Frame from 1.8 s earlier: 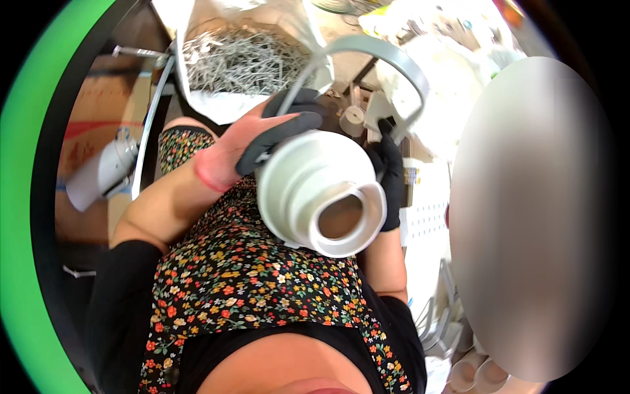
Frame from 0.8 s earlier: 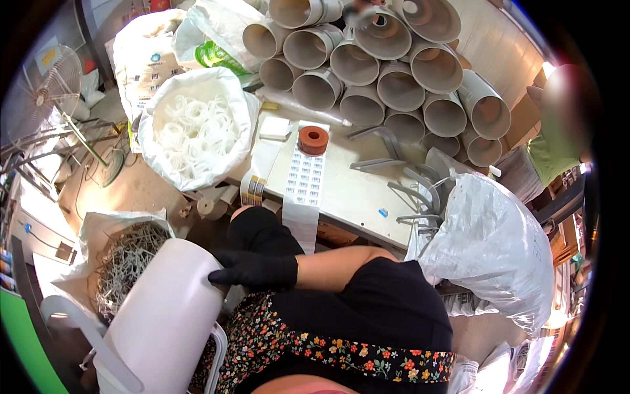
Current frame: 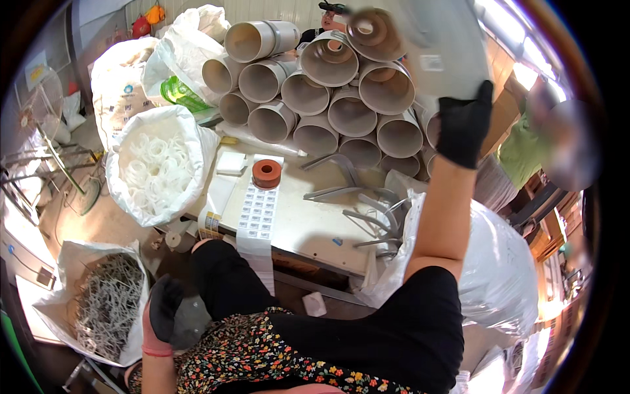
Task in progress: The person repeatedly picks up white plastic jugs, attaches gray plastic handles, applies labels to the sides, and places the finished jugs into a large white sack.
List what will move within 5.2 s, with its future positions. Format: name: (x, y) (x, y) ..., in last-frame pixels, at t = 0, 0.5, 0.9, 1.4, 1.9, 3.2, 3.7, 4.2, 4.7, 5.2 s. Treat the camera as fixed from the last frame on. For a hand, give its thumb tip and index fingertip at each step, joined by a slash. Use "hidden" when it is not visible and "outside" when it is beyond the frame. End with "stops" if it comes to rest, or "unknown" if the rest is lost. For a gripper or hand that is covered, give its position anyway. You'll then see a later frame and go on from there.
white plastic jug: (443, 51) (442, 69) (454, 82) hidden hidden hidden (415, 71) stops
white plastic jug: outside outside outside outside outside (139, 321) (167, 316) (162, 312) (80, 318) (120, 335)
left hand: (155, 289)/(166, 277) (148, 306)/(154, 295) (149, 331)/(153, 319) (125, 357)/(120, 346) outside outside (159, 393)/(136, 380) (190, 337)/(147, 303) (110, 338)/(66, 338) (153, 356)/(100, 349)
right hand: (477, 80)/(466, 65) (430, 59)/(436, 52) (428, 61)/(433, 53) (256, 160)/(252, 147) (186, 275)/(178, 271) (183, 240)/(177, 235) (213, 236)/(204, 241) (192, 334)/(175, 327) (144, 199)/(141, 192) (158, 172)/(152, 166)

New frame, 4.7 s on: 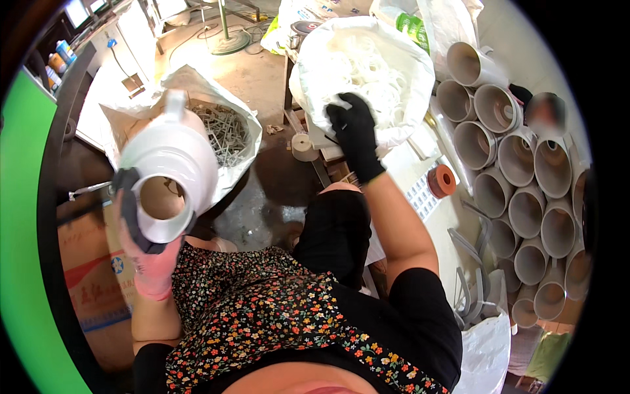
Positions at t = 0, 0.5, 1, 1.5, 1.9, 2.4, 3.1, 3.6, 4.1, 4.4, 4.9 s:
white plastic jug: (169, 172) (197, 217) (223, 247) (223, 246) (237, 233) (271, 241) (312, 246) (266, 230) (238, 188) (251, 199) (274, 206)
white plastic ring: hidden hidden hidden hidden (327, 178) (294, 253) hidden hidden hidden hidden hidden
left hand: (185, 212)/(131, 182) (211, 253)/(162, 211) (232, 272)/(211, 228) (233, 272)/(210, 232) (257, 258)/(243, 210) (298, 275)/(304, 226) (269, 234)/(276, 197) (209, 183)/(211, 180) (165, 103)/(178, 103) (180, 119)/(188, 110) (213, 99)/(224, 89)
right hand: (327, 114)/(328, 105) (347, 98)/(345, 88) (350, 107)/(347, 103) (366, 105)/(369, 103) (323, 191)/(329, 179) (307, 273)/(299, 267) (315, 289)/(306, 280) (397, 227)/(410, 218) (398, 223)/(408, 216) (404, 221)/(408, 217) (353, 138)/(353, 101)

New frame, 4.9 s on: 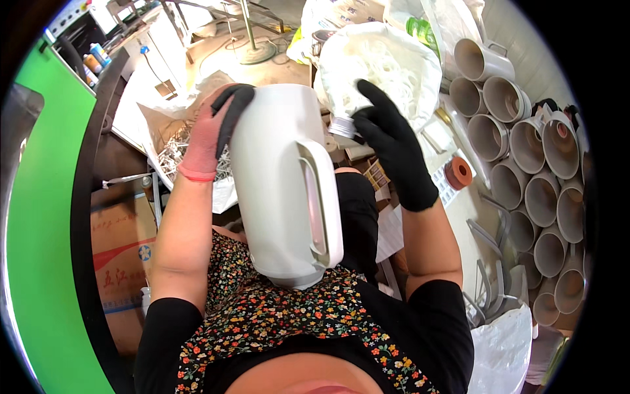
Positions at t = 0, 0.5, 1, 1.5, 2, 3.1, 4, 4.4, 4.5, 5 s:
white plastic jug: (283, 182) (277, 183) (277, 188) (283, 194) (286, 190) (276, 193) (275, 174) (255, 183) (258, 188) (266, 197)
yellow and dark label: hidden hidden hidden hidden (390, 168) (293, 178) hidden hidden hidden hidden
left hand: (230, 100)/(239, 90) (219, 93)/(226, 84) (234, 95)/(243, 78) (250, 123)/(263, 107) (264, 107)/(269, 101) (264, 179)/(267, 106) (177, 122)/(185, 102) (208, 171)/(187, 136) (211, 174)/(190, 140) (221, 183)/(202, 142)
right hand: (357, 127)/(355, 94) (326, 147)/(336, 122) (309, 170)/(294, 167) (391, 164)/(399, 157) (386, 163)/(388, 161) (307, 179)/(306, 177) (302, 219)/(303, 189) (465, 209)/(464, 205) (481, 225)/(478, 226) (498, 230)/(491, 232)

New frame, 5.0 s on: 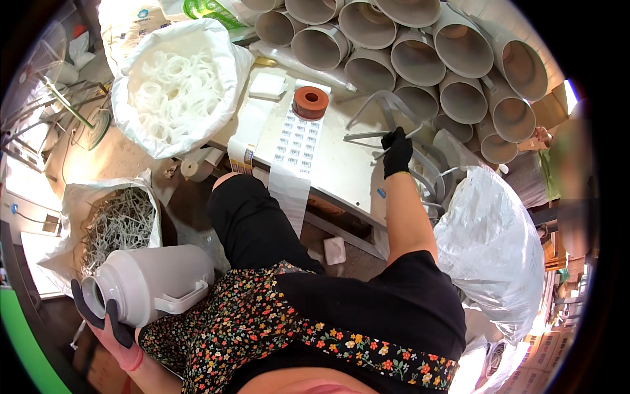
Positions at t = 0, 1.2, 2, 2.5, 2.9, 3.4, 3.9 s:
white plastic jug: (148, 284) (154, 298) (174, 328) (162, 336) (198, 300) (212, 290) (146, 318)
gray curved plastic handle: (394, 136) (170, 302) (60, 211) (60, 282) (84, 235) (91, 244) (48, 277)
yellow and dark label: hidden hidden hidden hidden hidden (163, 261) (107, 324)
left hand: (108, 306)/(77, 283) (178, 331)/(117, 302) (210, 375)/(142, 351) (175, 370)/(136, 342) (122, 302)/(105, 283) (136, 302)/(119, 277) (118, 312)/(124, 299)
right hand: (395, 125)/(389, 132) (185, 258)/(171, 246) (141, 234)/(141, 247) (132, 289)/(122, 267) (171, 222)/(161, 226) (196, 233)/(186, 238) (161, 247)/(150, 212)

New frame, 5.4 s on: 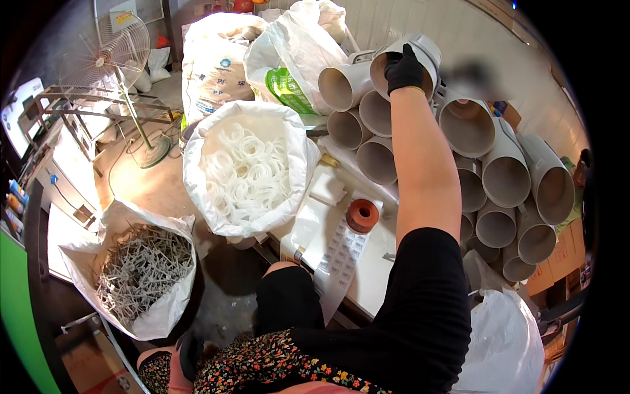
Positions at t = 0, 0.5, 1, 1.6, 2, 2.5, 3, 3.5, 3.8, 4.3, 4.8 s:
white plastic jug: (406, 67) (376, 58) stops
white plastic jug: hidden hidden hidden outside outside (112, 358) (199, 284) (187, 302) (202, 301) (130, 277) (169, 297)
left hand: (194, 344)/(194, 334) (201, 348)/(201, 337) (200, 339)/(202, 326) outside outside (125, 381)/(119, 377) (137, 349)/(128, 323) (155, 341)/(160, 330) (188, 342)/(154, 316) (151, 301)/(106, 284) (185, 317)/(143, 291)
right hand: (387, 51)/(401, 47) (371, 74)/(366, 79) (229, 317)/(226, 319) (244, 325)/(244, 324) (249, 318)/(249, 316) (230, 313)/(228, 308) (274, 245)/(274, 227) (299, 228)/(279, 232) (242, 295)/(243, 286) (215, 252)/(204, 245) (232, 163)/(236, 161)

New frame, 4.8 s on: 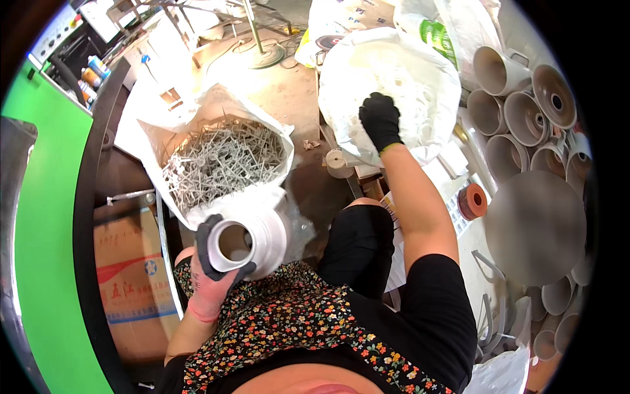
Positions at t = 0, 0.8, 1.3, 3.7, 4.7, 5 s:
white plastic jug: (246, 236) (270, 266) (282, 264) (309, 219) (285, 233) (263, 221)
left hand: (254, 262)/(217, 220) (297, 295)/(290, 250) (300, 317)/(309, 277) (190, 184)/(204, 174) (207, 173)/(219, 133) (220, 127)/(228, 126)
right hand: (364, 110)/(369, 108) (304, 295)/(294, 287) (317, 308)/(317, 304) (307, 191)/(295, 192) (344, 235)/(338, 225) (409, 207)/(421, 195)

